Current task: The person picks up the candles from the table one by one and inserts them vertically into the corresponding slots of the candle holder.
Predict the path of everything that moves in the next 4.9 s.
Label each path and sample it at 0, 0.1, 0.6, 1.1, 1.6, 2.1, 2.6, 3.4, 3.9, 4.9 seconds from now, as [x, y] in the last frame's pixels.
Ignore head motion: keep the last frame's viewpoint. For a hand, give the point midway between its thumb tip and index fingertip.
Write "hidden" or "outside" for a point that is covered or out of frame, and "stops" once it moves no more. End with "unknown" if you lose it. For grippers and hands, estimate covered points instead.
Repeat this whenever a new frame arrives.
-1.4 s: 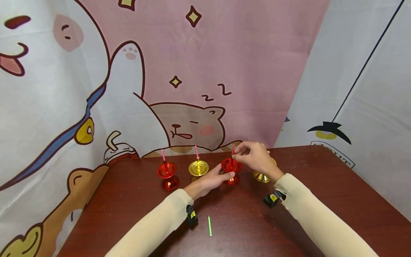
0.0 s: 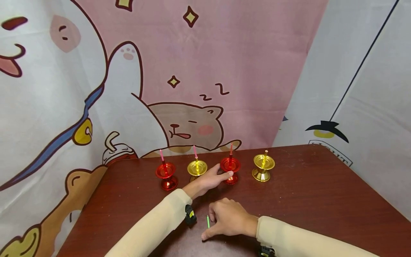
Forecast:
thin green candle: [209, 223] [208, 223] [212, 223] [229, 222] [249, 212] [266, 187] [274, 166] [271, 143] [269, 144] [268, 146]
left hand: [235, 170] [235, 170] [235, 170] [234, 171] [233, 180] [248, 188] [258, 181] [264, 170] [266, 164] [265, 166]
right hand: [212, 232] [212, 231] [220, 228] [240, 224] [261, 215] [275, 192] [279, 170] [275, 147] [273, 147] [272, 149]

